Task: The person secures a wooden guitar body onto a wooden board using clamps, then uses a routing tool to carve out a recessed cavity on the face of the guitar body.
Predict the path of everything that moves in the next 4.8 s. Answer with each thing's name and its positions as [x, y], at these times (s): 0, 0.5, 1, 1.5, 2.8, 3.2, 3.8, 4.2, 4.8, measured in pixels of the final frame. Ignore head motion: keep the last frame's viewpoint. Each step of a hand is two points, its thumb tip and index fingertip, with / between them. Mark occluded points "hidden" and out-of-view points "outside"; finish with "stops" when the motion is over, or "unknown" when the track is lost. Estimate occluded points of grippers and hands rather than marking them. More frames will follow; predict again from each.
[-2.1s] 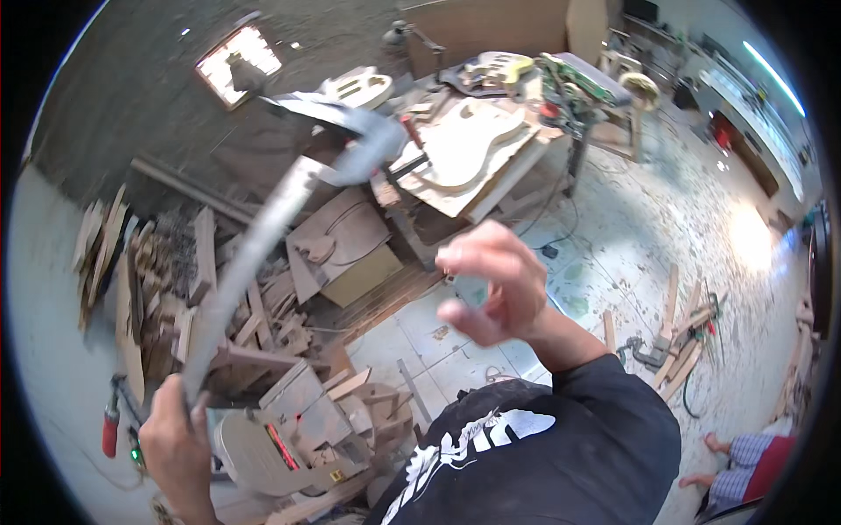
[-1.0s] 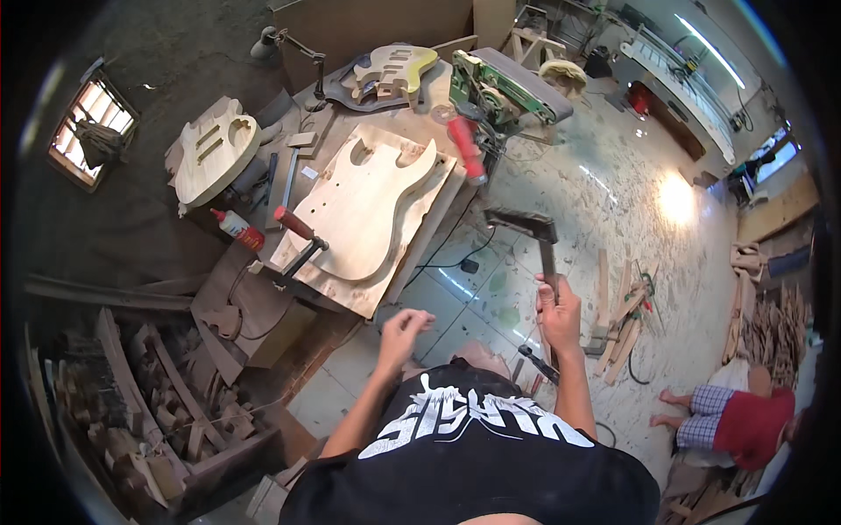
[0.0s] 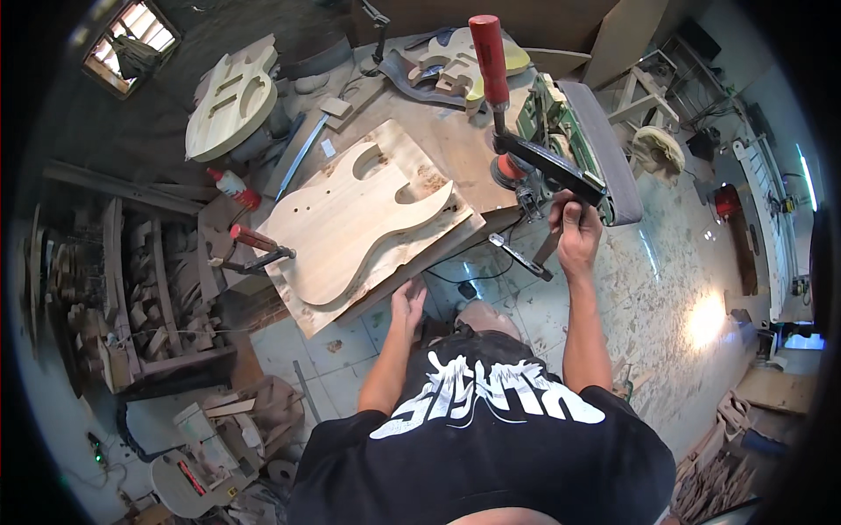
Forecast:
large steel F-clamp with red handle: [573, 194] [537, 158] [529, 137] [488, 98] [426, 86] [438, 81] [439, 115] [443, 123] [449, 130]
left hand: [409, 279]/[411, 273] [403, 283]/[396, 271] [400, 287]/[392, 273] [396, 278]/[393, 269] [395, 282]/[390, 275] [406, 286]/[396, 273] [404, 287]/[397, 275] [407, 289]/[395, 274] [412, 279]/[401, 265]
right hand: [572, 204]/[555, 198] [543, 161]/[525, 163] [542, 137]/[528, 146] [497, 92]/[492, 112] [435, 55]/[435, 82] [453, 46]/[427, 59] [436, 106]/[425, 115] [441, 122]/[428, 129] [441, 122]/[443, 123]

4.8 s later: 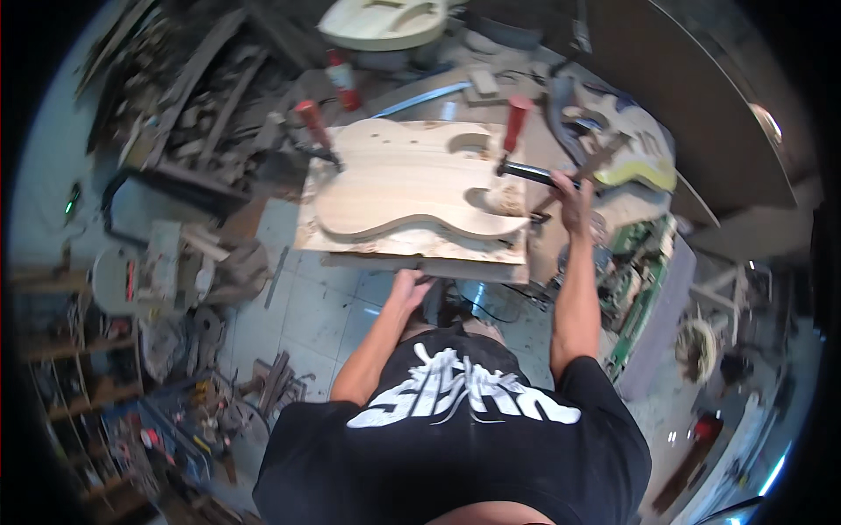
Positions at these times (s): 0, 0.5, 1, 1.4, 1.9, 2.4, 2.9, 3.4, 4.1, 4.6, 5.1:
large steel F-clamp with red handle: [559, 184] [584, 175] [643, 178] [689, 247] [671, 317] [663, 307] [651, 300] stops
steel F-clamp with worn red handle: [313, 152] [313, 152] [313, 152] [313, 152] [313, 152] [313, 152] [313, 152] [313, 152] [313, 152] [303, 164] [297, 165]
pale wooden guitar body: [410, 181] [415, 184] [408, 194] [409, 192] [402, 196] stops
left hand: [424, 273]/[426, 254] [414, 276]/[416, 258] [413, 281]/[413, 261] [413, 279]/[415, 263] [407, 272]/[415, 266] [406, 272]/[414, 267] [400, 272]/[406, 267] [373, 283]/[375, 285] [279, 244]/[284, 243] [319, 168]/[315, 152] [320, 164]/[320, 164]
right hand: [557, 174]/[558, 174] [560, 168]/[565, 180] [637, 164]/[630, 172] [726, 273]/[709, 253] [696, 334]/[684, 314] [696, 327]/[692, 321] [686, 318]/[672, 323] [697, 340]/[669, 337] [566, 228]/[558, 235] [308, 144]/[323, 132] [329, 144]/[328, 145]

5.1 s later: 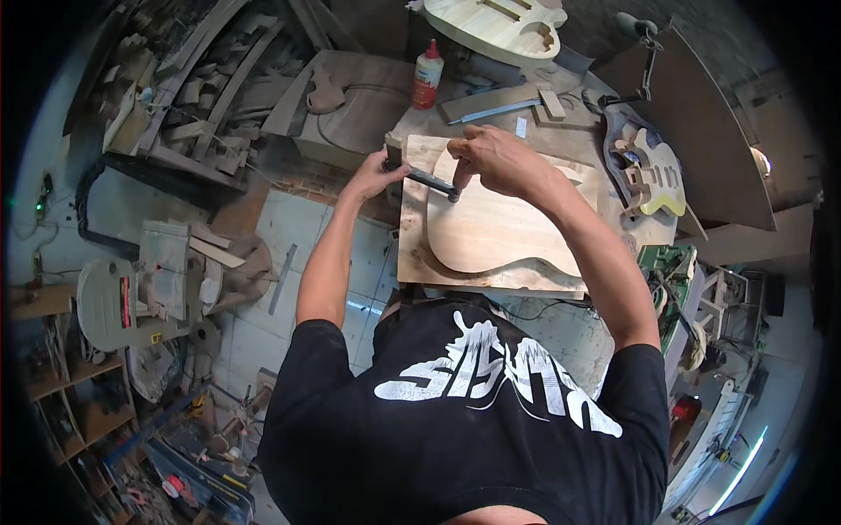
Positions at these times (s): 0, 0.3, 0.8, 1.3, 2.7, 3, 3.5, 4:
left hand: [410, 170]/[405, 168] [411, 167]/[405, 169] [408, 170]/[404, 171] [417, 175]/[413, 177] [415, 182]/[406, 186] [419, 179]/[411, 183] [419, 181]/[413, 179] [418, 175]/[413, 172]
right hand: [472, 163]/[471, 164] [461, 169]/[472, 156] [464, 162]/[471, 158] [473, 161]/[477, 155] [485, 187]/[503, 162] [466, 166]/[478, 167] [475, 173]/[473, 163] [480, 162]/[475, 156]

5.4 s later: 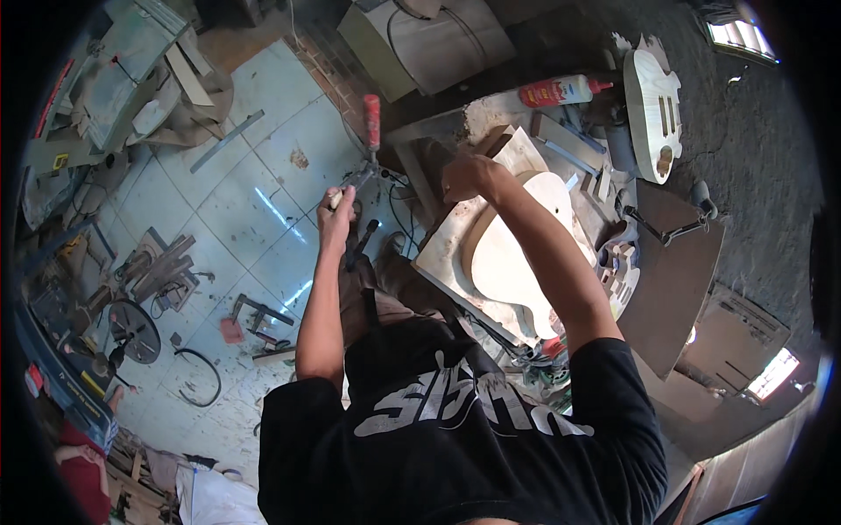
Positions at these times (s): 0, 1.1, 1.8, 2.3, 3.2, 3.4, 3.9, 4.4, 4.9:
steel F-clamp with worn red handle: [357, 184] [367, 180] [431, 158] [494, 174] [462, 166] [476, 173] [404, 125] [387, 88] [413, 76]
pale wooden guitar body: [519, 260] [526, 258] [543, 267] [539, 263] [540, 257] [535, 266] [524, 262] [502, 233] [522, 250]
rectangular knotty wooden board: [506, 260] [516, 256] [535, 273] [531, 264] [527, 259] [525, 267] [517, 258] [495, 236] [510, 248]
left hand: [350, 188]/[347, 195] [359, 187]/[357, 197] [413, 155]/[406, 163] [486, 160]/[473, 168] [459, 161]/[445, 169] [466, 163]/[454, 171] [384, 106]/[383, 118] [368, 62]/[369, 76] [402, 50]/[395, 75]
right hand: [448, 199]/[455, 193] [452, 202]/[459, 198] [524, 162]/[524, 144] [549, 235]/[547, 225] [438, 218]/[439, 214] [449, 234]/[456, 231] [560, 353]/[559, 350] [532, 346]/[523, 325] [526, 349]/[512, 328]

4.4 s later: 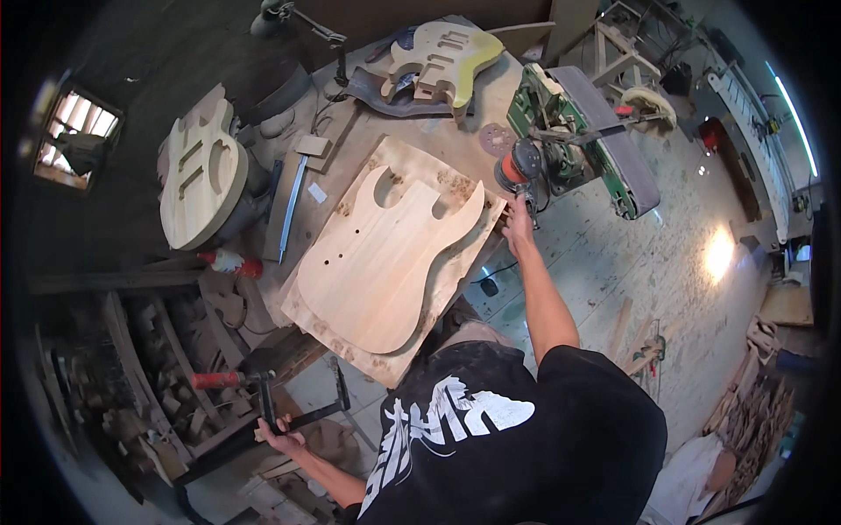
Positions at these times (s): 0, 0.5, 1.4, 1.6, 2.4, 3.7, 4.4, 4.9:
steel F-clamp with worn red handle: [268, 404] [254, 405] [276, 394] [282, 378] [315, 321] [334, 317] [322, 346] [321, 345]
left hand: [256, 422]/[263, 417] [242, 420]/[256, 416] [263, 405]/[269, 401] [275, 389]/[281, 385] [312, 327]/[318, 327] [322, 341]/[315, 334] [309, 333]/[319, 342] [310, 332]/[317, 339]
right hand: [521, 194]/[500, 199] [524, 204]/[502, 216] [548, 168]/[528, 180] [508, 168]/[486, 180] [329, 349]/[330, 340] [303, 361]/[298, 356] [321, 326]/[311, 310] [311, 324]/[311, 307]

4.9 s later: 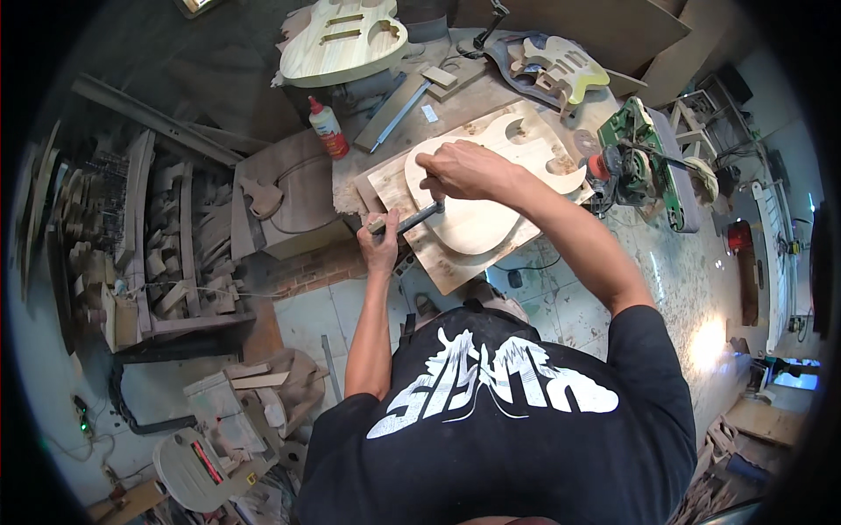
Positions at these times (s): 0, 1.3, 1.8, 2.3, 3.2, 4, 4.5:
left hand: [394, 212]/[393, 225] [398, 209]/[397, 232] [385, 207]/[393, 229] [383, 212]/[392, 235] stops
right hand: [431, 184]/[437, 171] [449, 187]/[446, 177] [435, 190]/[449, 173] [423, 201]/[439, 174] stops

